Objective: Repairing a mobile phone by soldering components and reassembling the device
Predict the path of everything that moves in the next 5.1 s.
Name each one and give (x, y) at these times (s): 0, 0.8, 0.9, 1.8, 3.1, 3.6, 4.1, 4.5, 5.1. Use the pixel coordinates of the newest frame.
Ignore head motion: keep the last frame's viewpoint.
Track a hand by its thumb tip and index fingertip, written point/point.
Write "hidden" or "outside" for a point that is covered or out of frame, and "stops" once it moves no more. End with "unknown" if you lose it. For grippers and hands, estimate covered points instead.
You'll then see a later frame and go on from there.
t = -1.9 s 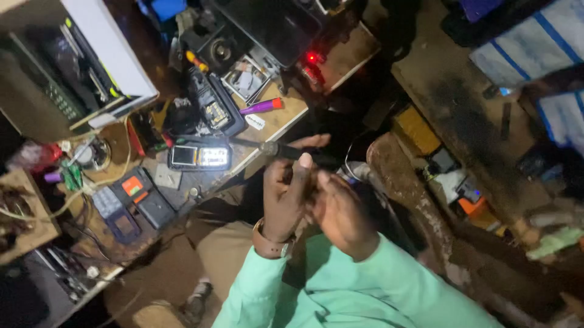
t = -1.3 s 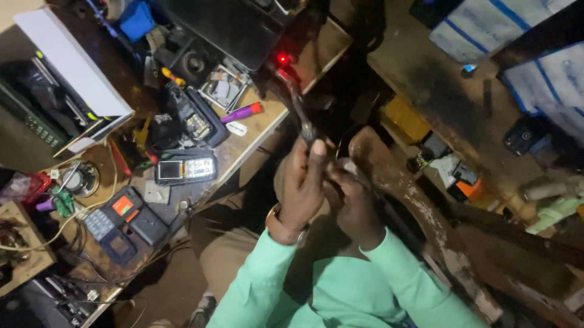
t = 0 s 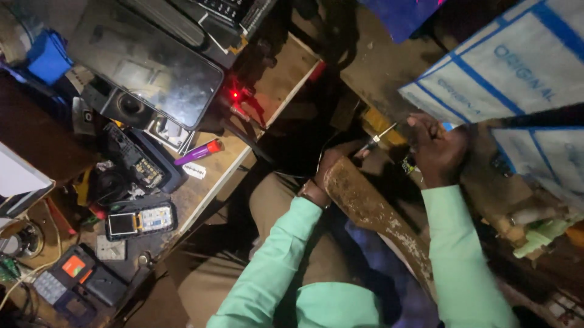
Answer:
left hand: (372, 148)/(367, 140) (367, 158)/(371, 149) (367, 158)/(372, 150) (358, 141)/(362, 146) (367, 151)/(364, 147) (354, 139)/(364, 147) (368, 160)/(364, 146) (365, 143)/(366, 146) (364, 143)/(369, 152)
right hand: (398, 114)/(413, 130) (417, 119)/(422, 129) (411, 125)/(423, 122) (411, 121)/(425, 132) (412, 115)/(415, 128) (406, 120)/(411, 127) (406, 118)/(418, 133) (400, 123)/(408, 123) (420, 118)/(423, 128)

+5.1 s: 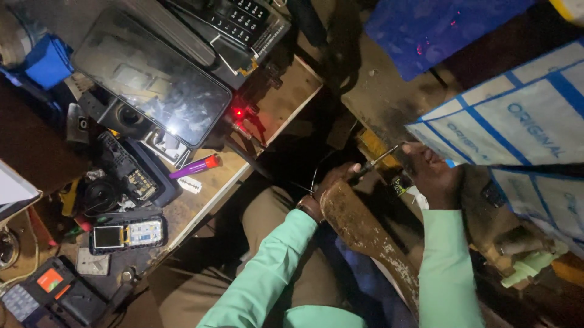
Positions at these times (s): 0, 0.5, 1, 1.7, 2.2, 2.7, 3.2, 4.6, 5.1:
left hand: (359, 163)/(364, 172) (350, 177)/(354, 160) (349, 170)/(357, 160) (360, 166)/(358, 165) (362, 168)/(361, 166) (363, 165)/(362, 158) (347, 165)/(347, 160) (364, 179)/(357, 162) (364, 170)/(359, 163)
right hand: (415, 143)/(417, 152) (427, 134)/(420, 155) (398, 142)/(413, 158) (396, 144)/(414, 163) (412, 146)/(415, 157) (403, 142)/(416, 157) (400, 142)/(411, 159) (421, 154)/(412, 155) (398, 147)/(413, 157)

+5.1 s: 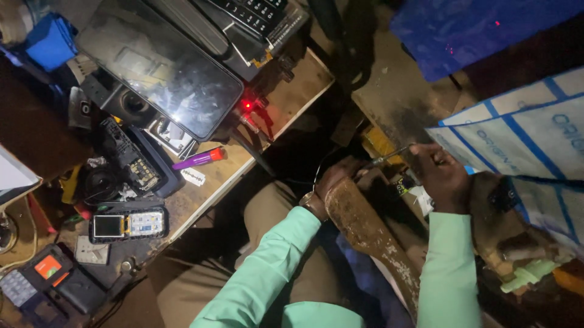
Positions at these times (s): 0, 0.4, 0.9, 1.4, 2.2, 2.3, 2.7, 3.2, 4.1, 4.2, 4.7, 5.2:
left hand: (371, 172)/(366, 165) (370, 170)/(371, 154) (367, 169)/(373, 169) (360, 180)/(364, 153) (368, 170)/(371, 162) (370, 171)/(373, 167) (368, 166)/(376, 168) (366, 167)/(368, 174) (368, 181)/(366, 165) (359, 175)/(366, 162) (365, 175)/(354, 158) (364, 177)/(352, 158)
right hand: (408, 150)/(422, 162) (424, 159)/(424, 168) (427, 155)/(427, 160) (427, 150)/(430, 153) (432, 149)/(432, 168) (429, 146)/(429, 162) (422, 147)/(431, 156) (439, 142)/(430, 153) (438, 157)/(422, 157) (432, 142)/(427, 161) (422, 152)/(429, 164) (408, 144)/(416, 154)

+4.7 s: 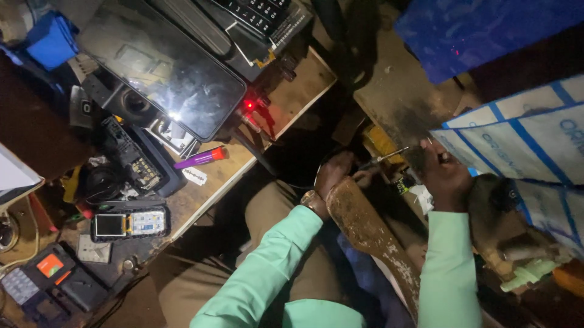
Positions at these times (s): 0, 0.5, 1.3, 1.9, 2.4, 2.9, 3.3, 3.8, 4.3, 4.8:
left hand: (367, 173)/(355, 156) (366, 175)/(354, 156) (356, 169)/(357, 151) (370, 166)/(367, 159) (370, 167)/(369, 171) (370, 168)/(374, 167) (367, 165)/(369, 172) (371, 163)/(368, 176) (366, 167)/(365, 164) (368, 167)/(370, 169)
right hand: (424, 150)/(431, 162) (410, 142)/(419, 152) (416, 154)/(424, 162) (428, 135)/(426, 146) (439, 167)/(429, 161) (442, 146)/(430, 140) (424, 151)/(426, 164) (415, 148)/(425, 158) (427, 155)/(430, 162) (421, 149)/(427, 155)

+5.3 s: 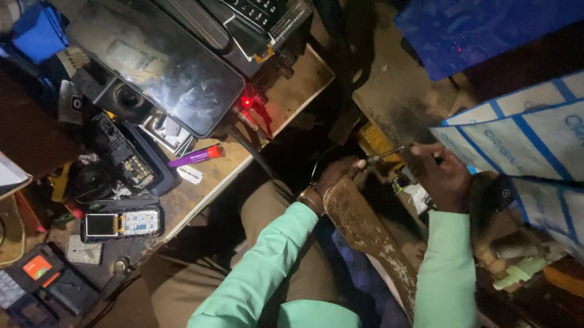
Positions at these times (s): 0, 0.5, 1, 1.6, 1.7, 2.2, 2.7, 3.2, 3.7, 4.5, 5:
black-handled soldering iron: (361, 163) (360, 162) (361, 160) (252, 214) (223, 245) (187, 316) (228, 190) (163, 192) (165, 187) (162, 189) (172, 186)
left hand: (365, 156)/(363, 169) (366, 156)/(350, 167) (369, 157)/(356, 170) (252, 227)/(261, 201) (226, 257)/(232, 230) outside/(174, 321) (85, 275)/(33, 263) (89, 255)/(80, 264) (110, 248)/(102, 245) (93, 249)/(91, 259) (102, 254)/(100, 255)
right hand: (427, 155)/(425, 151) (412, 147)/(419, 155) (415, 146)/(424, 156) (430, 131)/(457, 119) (428, 136)/(437, 138) outside/(254, 236) (235, 199)/(238, 175) (166, 188)/(169, 180) (165, 184)/(171, 178) (164, 185)/(170, 180) (172, 182)/(177, 180)

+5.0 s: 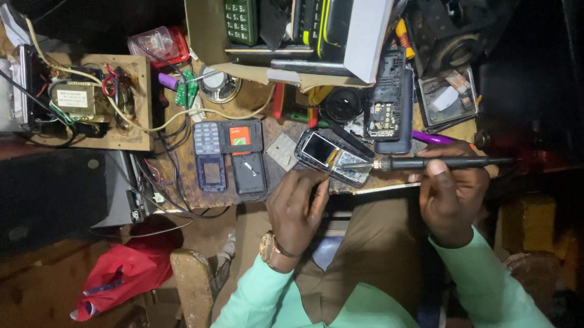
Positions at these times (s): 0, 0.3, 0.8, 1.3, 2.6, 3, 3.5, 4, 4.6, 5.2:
black-handled soldering iron: (420, 163) (418, 166) (415, 166) (414, 174) (409, 186) (405, 198) (412, 191) stops
right hand: (433, 163)/(424, 160) (427, 162)/(420, 160) (424, 164)/(419, 159) (422, 173)/(417, 168) (413, 188)/(413, 179) (405, 200)/(404, 193) (412, 192)/(409, 184) (411, 193)/(409, 184) (415, 193)/(415, 182) (409, 192)/(406, 184)

